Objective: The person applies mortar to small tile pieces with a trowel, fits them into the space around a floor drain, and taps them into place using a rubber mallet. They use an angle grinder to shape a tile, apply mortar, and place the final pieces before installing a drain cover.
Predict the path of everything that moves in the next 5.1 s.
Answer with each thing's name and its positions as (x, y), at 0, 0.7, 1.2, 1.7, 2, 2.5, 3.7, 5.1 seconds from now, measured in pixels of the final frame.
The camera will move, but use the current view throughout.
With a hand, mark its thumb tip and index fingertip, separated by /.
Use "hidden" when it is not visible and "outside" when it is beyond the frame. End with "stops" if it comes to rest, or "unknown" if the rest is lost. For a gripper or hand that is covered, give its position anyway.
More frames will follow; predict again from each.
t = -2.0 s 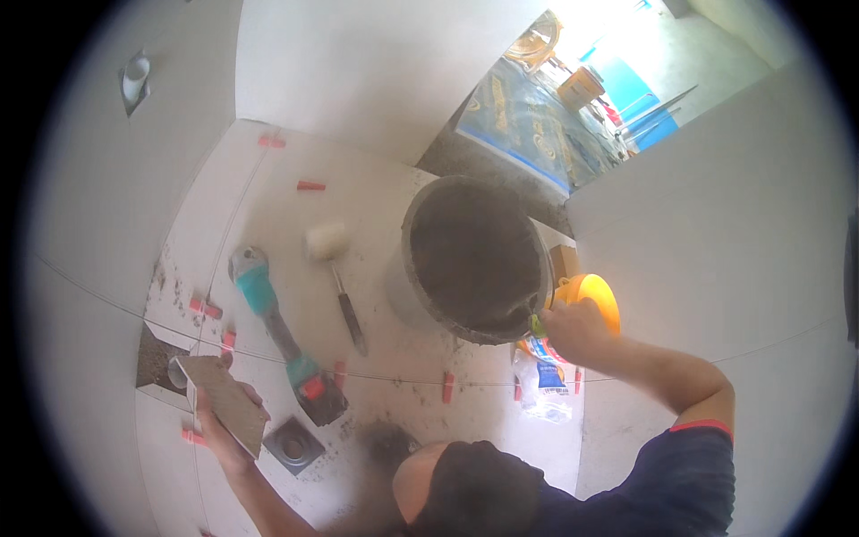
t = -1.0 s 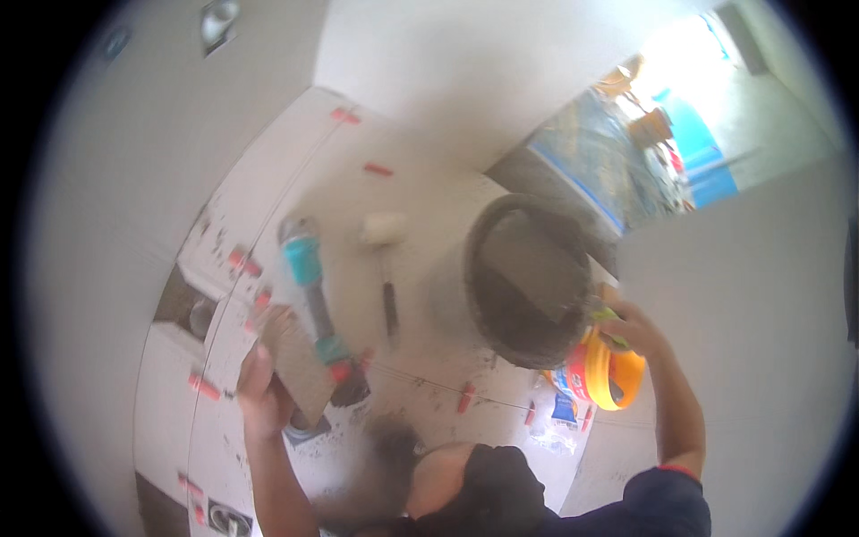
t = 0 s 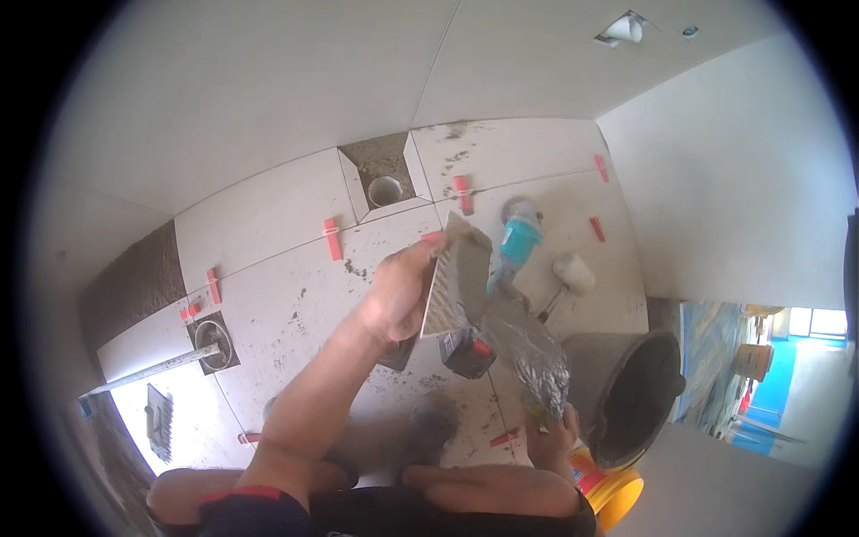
white trapezoid tile piece: (455, 277) (451, 234) (449, 249) (460, 292) (453, 288) (454, 297) (428, 252) (367, 235)
trowel with green handle: (534, 365) (487, 348) (510, 343) (557, 316) (559, 318) (565, 301) (514, 341) (523, 314)
left hand: (437, 235)/(473, 241) (428, 206)/(467, 208) (431, 225)/(461, 241) (444, 254)/(467, 278) (429, 251)/(475, 271) (422, 259)/(477, 279) (415, 252)/(445, 238) (319, 261)/(371, 196)
right hand: (528, 412)/(540, 403) (540, 413)/(514, 407) (554, 406)/(549, 408) (585, 384)/(578, 389) (592, 391)/(588, 397) (598, 377)/(596, 381) (588, 386)/(564, 401) (506, 407)/(529, 381)

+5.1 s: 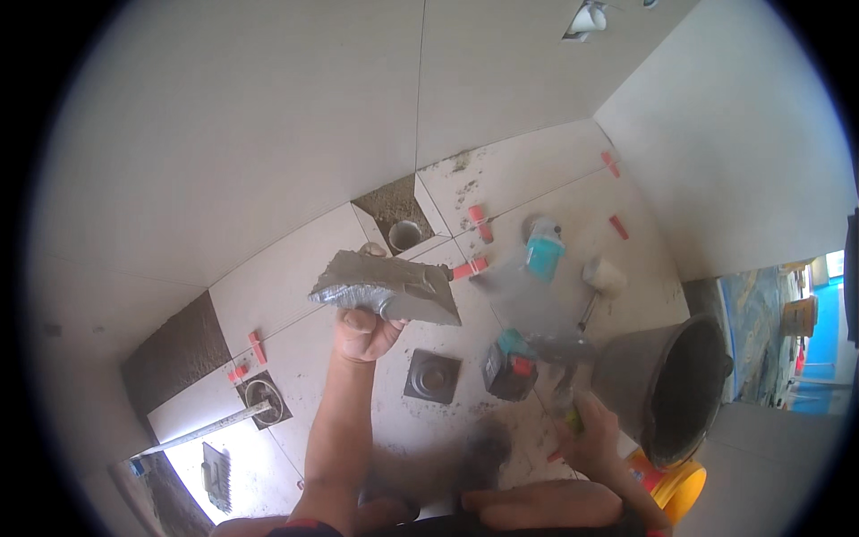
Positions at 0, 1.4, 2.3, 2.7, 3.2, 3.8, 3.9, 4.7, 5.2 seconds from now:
white trapezoid tile piece: (387, 286) (431, 256) (389, 202) (390, 196) (381, 197) stops
trowel with green handle: (548, 333) (670, 413) hidden hidden hidden hidden hidden hidden hidden
white-headed rubber mallet: (593, 301) (593, 301) (593, 301) (593, 301) (593, 301) (593, 301) (593, 301) (598, 308) (672, 228)
left hand: (345, 319)/(384, 250) (406, 246)/(433, 262) (406, 190)/(422, 211) (412, 230)/(411, 238) (409, 241)/(405, 246) (409, 249)/(404, 251) (406, 243)/(399, 239) (422, 226)/(400, 200) (364, 239)/(347, 214)
right hand: (550, 423)/(569, 395) (518, 310)/(529, 286) (441, 206)/(426, 181) (428, 198)/(416, 173) (418, 199)/(406, 173) (416, 196)/(411, 170) (425, 189)/(426, 167) (594, 323)/(602, 324) (671, 234)/(659, 227)

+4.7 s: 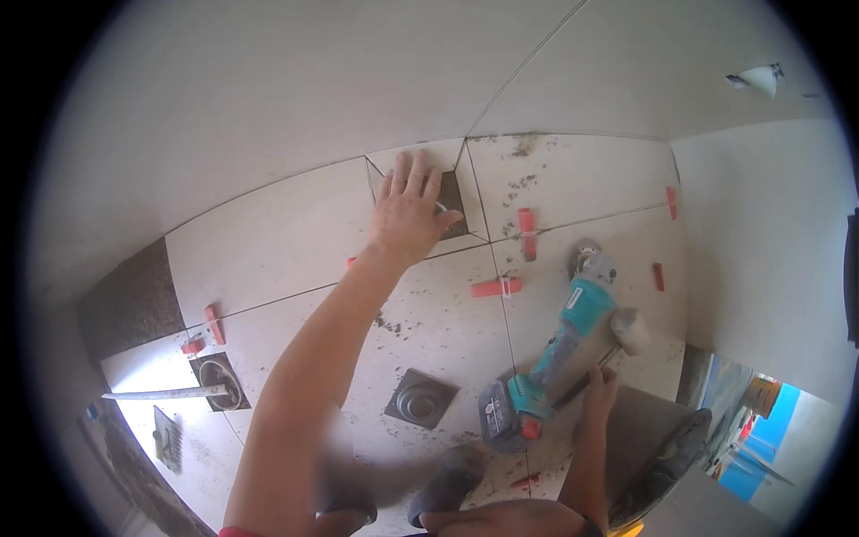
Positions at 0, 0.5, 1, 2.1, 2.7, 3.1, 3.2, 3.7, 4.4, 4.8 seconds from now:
white-headed rubber mallet: (611, 354) (748, 367) (572, 177) (508, 133) (489, 146) (490, 142) (493, 137) (485, 137) (497, 136) (513, 136)
left hand: (457, 211)/(437, 167) (376, 207)/(362, 167) (391, 215)/(390, 169) (401, 221)/(398, 171) (402, 220)/(398, 171) (375, 198)/(380, 168) (380, 198)/(389, 168) (384, 199)/(393, 167) (373, 198)/(380, 174) (386, 199)/(391, 168)
right hand: (599, 366)/(605, 366) (736, 359)/(728, 343) (538, 158)/(538, 140) (477, 130)/(473, 123) (462, 145)/(461, 140) (460, 142)/(458, 137) (463, 135)/(460, 130) (459, 127)/(454, 122) (469, 131)/(473, 122) (481, 130)/(476, 119)

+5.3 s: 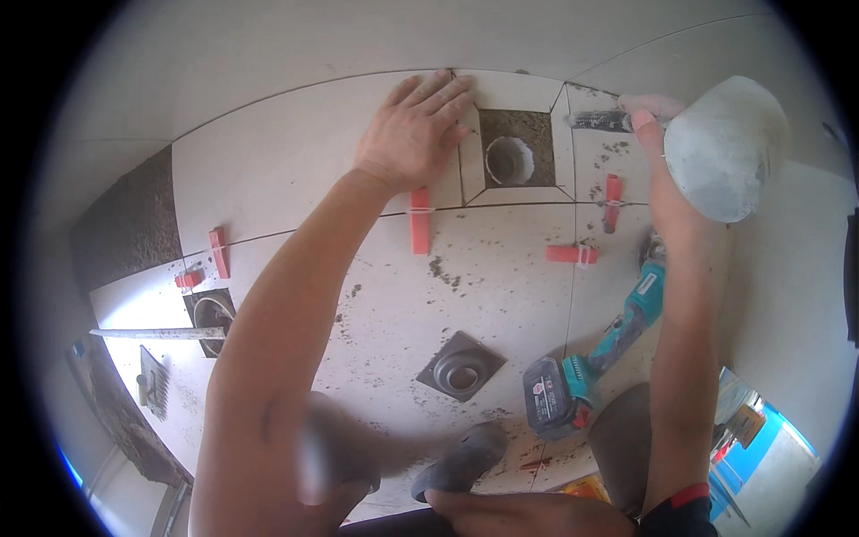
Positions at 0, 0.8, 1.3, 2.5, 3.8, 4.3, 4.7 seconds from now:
white-headed rubber mallet: (671, 133) (776, 283) (643, 342) (660, 348) stops
square metal drain cover: (460, 367) (460, 367) (460, 367) (495, 255) (493, 141) stops
left hand: (459, 126)/(472, 91) (449, 119)/(455, 92) (431, 367)/(446, 353) (481, 299)/(483, 265) (514, 194)/(513, 174) (510, 190)/(512, 175) (507, 183)/(507, 173)
right hand: (644, 117)/(635, 105) (777, 256)/(767, 250) (644, 338)/(653, 330) (567, 311)/(553, 313) (543, 168)/(546, 164) (545, 165)/(553, 143) (540, 160)/(537, 130)

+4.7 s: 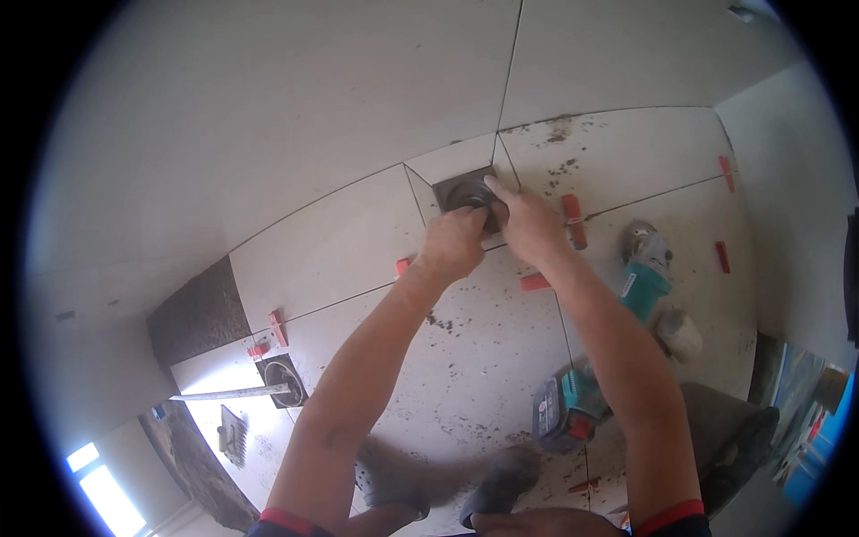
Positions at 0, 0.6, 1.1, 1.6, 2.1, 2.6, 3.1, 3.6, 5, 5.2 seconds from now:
left hand: (481, 234)/(480, 226) (476, 238)/(482, 226) (467, 212)/(466, 203) (442, 205)/(440, 188) (444, 204)/(444, 184) (444, 204)/(443, 185) (440, 205)/(440, 185) (437, 238)/(444, 210) (466, 188)/(471, 152) (474, 196)/(481, 155)

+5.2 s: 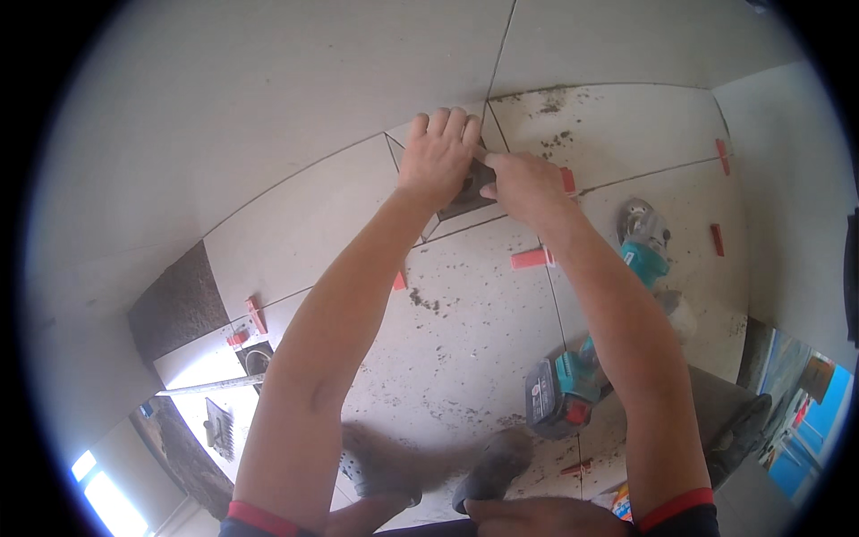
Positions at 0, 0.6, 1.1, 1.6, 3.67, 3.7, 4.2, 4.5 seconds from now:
square metal drain cover: (470, 185) (470, 185) (470, 185) (470, 185) (410, 440) (408, 431) (453, 404) (448, 410)
left hand: (460, 168)/(469, 124) (464, 162)/(481, 124) (424, 214)/(424, 209) (454, 251)/(451, 228) (421, 466)/(401, 435) (416, 459)/(394, 430) (409, 421)/(412, 391) (398, 423)/(401, 402)
right hand: (491, 190)/(479, 154) (497, 189)/(483, 155) (512, 161)/(505, 142) (592, 183)/(584, 181) (453, 446)/(445, 447) (453, 446)/(445, 447) (514, 468)/(501, 463) (517, 486)/(508, 482)

